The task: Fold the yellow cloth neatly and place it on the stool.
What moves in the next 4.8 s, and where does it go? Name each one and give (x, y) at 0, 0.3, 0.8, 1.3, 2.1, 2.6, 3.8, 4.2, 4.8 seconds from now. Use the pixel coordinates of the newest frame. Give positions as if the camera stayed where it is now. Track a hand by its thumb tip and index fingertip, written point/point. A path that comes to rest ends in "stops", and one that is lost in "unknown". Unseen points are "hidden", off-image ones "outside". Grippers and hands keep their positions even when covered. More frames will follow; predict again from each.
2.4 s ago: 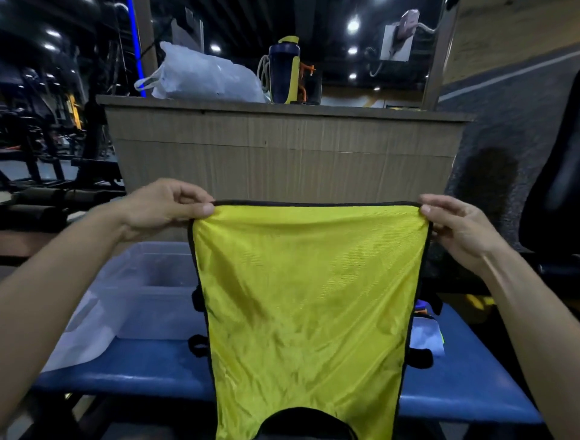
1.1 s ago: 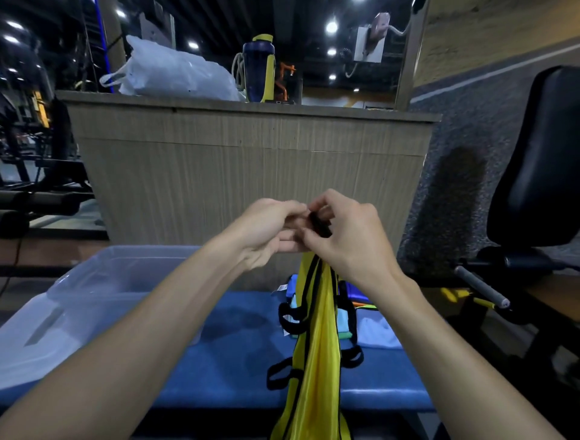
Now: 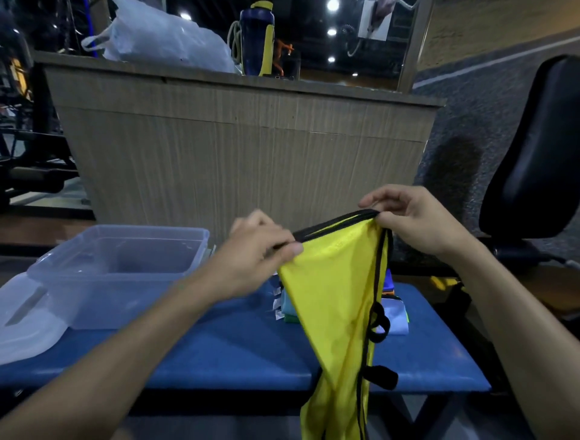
yellow vest with black trim: (342, 313) (304, 316) (274, 312) (285, 305) (286, 299) (283, 293) (313, 190) (321, 318) (324, 323)
left hand: (301, 245)/(289, 260) (312, 212)/(308, 218) (311, 202)/(300, 208) (312, 205)/(306, 203) (283, 247)/(269, 227) (283, 307)/(268, 283) (282, 211)/(285, 201) (308, 353)/(315, 343) (210, 326)/(194, 328)
right hand: (378, 218)/(361, 209) (373, 243)/(354, 241) (332, 255)/(333, 259) (325, 244)/(328, 250) (281, 151)/(287, 159) (313, 118)/(306, 105) (402, 145)/(399, 136) (414, 314)/(404, 306) (397, 263)/(398, 252)

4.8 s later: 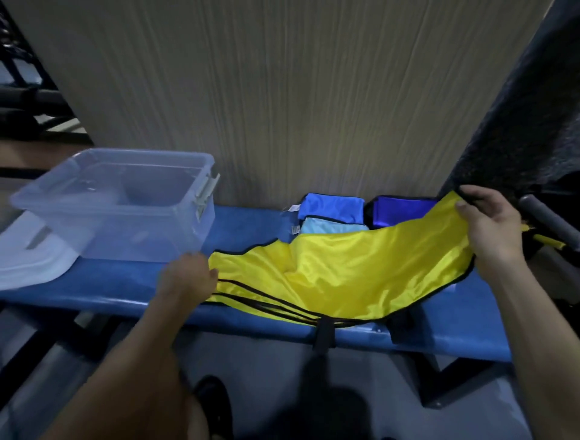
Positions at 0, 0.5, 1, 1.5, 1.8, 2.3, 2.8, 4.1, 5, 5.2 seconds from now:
yellow vest with black trim: (344, 274) (336, 278) (334, 281) (334, 282) (330, 282) (333, 283) (332, 288) (428, 357) (375, 318) (371, 315)
left hand: (213, 265)/(198, 266) (186, 266)/(180, 283) (203, 242)/(209, 250) (200, 286)/(182, 301) (184, 269)/(175, 285) (202, 286)/(179, 290) (199, 263)/(192, 277) (472, 306)/(466, 305) (400, 238)/(401, 215) (387, 227)/(399, 210)
right hand: (459, 203)/(462, 188) (452, 200)/(456, 188) (438, 198)/(441, 188) (456, 205)/(458, 198) (459, 203)/(461, 196) (460, 215)/(465, 211) (458, 217)/(467, 205) (461, 291)/(463, 270) (408, 235)/(415, 189) (381, 256)/(398, 185)

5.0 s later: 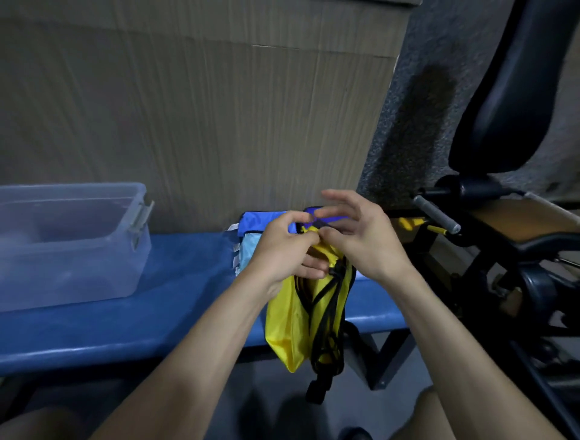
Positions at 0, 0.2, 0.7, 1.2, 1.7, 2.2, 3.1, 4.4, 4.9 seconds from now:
yellow vest with black trim: (308, 304) (304, 300) (296, 287) (265, 284) (233, 288) (296, 314) (262, 277) (259, 276) (244, 302)
left hand: (318, 236)/(317, 218) (307, 228)/(314, 213) (314, 232)/(309, 207) (307, 214)/(289, 217) (255, 204)/(250, 209) (240, 272)/(252, 260) (217, 237)/(212, 251) (205, 239)/(201, 236) (187, 264)/(188, 262)
right hand: (324, 232)/(324, 196) (304, 250)/(309, 194) (335, 232)/(309, 175) (305, 215)/(303, 173) (281, 290)/(274, 280) (345, 278)/(335, 261) (311, 247)/(310, 232) (301, 241)/(302, 243) (292, 260)/(295, 266)

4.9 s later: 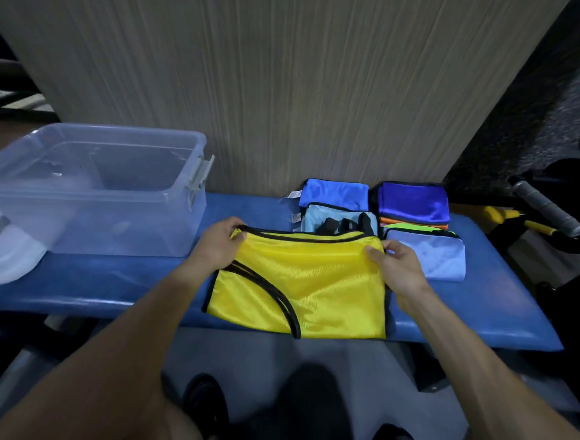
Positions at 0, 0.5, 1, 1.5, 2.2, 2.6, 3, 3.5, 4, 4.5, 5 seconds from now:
yellow vest with black trim: (304, 283) (310, 289) (285, 288) (272, 281) (264, 290) (252, 291) (258, 271) (262, 268) (258, 266) (253, 240) (253, 259)
left hand: (244, 231)/(245, 228) (310, 273)/(313, 252) (291, 250)/(297, 246) (291, 246)/(288, 206) (245, 245)/(247, 246) (249, 239)/(258, 236) (247, 235)/(244, 211) (255, 324)/(264, 287) (234, 313)/(253, 285) (218, 200)/(228, 199) (222, 213)/(221, 220)
right hand: (366, 244)/(370, 252) (372, 246)/(373, 254) (300, 225)/(308, 222) (300, 223)/(305, 217) (250, 239)/(260, 229) (233, 253)/(243, 225) (259, 333)/(254, 304) (282, 335)/(256, 300) (276, 314)/(267, 299) (306, 197)/(307, 210) (276, 232)/(277, 198)

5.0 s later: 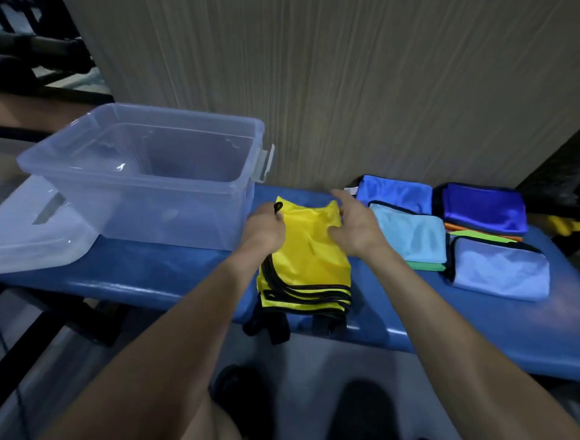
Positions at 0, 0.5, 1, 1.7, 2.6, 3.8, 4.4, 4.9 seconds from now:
yellow vest with black trim: (305, 259) (303, 242) (304, 246) (299, 244) (298, 237) (300, 246) (300, 247) (296, 252)
left hand: (276, 208)/(273, 215) (329, 258)/(328, 249) (309, 268)/(318, 259) (309, 265)/(324, 247) (302, 275)/(308, 277) (271, 297)/(275, 290) (281, 301)/(279, 301) (272, 256)/(271, 264)
right hand: (332, 232)/(333, 195) (328, 282)/(334, 263) (323, 276)/(334, 272) (326, 302)/(310, 272) (314, 260)/(326, 259) (302, 292)/(294, 260) (301, 293)/(288, 256) (303, 312)/(292, 293)

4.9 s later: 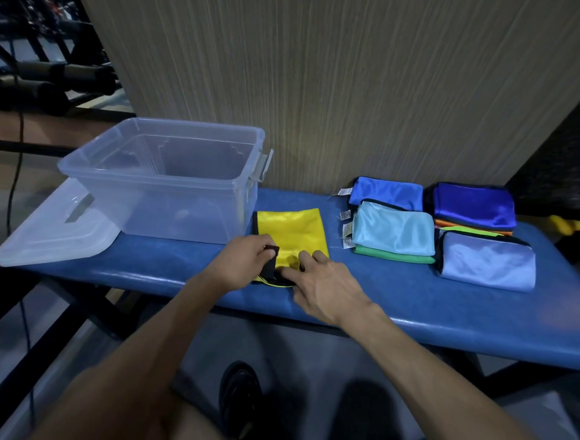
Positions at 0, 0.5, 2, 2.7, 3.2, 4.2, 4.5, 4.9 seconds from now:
yellow vest with black trim: (292, 243) (291, 244) (302, 262) (301, 263) (303, 264) (307, 266) (311, 272) (310, 272)
left hand: (270, 247)/(270, 254) (273, 261)/(268, 264) (272, 238)/(262, 259) (278, 233)/(265, 244) (278, 229)/(283, 229) (298, 240)/(302, 239) (299, 242)/(304, 242) (298, 241)/(293, 257)
right hand: (298, 298)/(288, 281) (311, 295)/(303, 264) (329, 245)/(329, 256) (342, 262)/(339, 259) (337, 245)/(338, 239) (335, 238)/(331, 246) (336, 246)/(334, 257) (333, 244)/(336, 251)

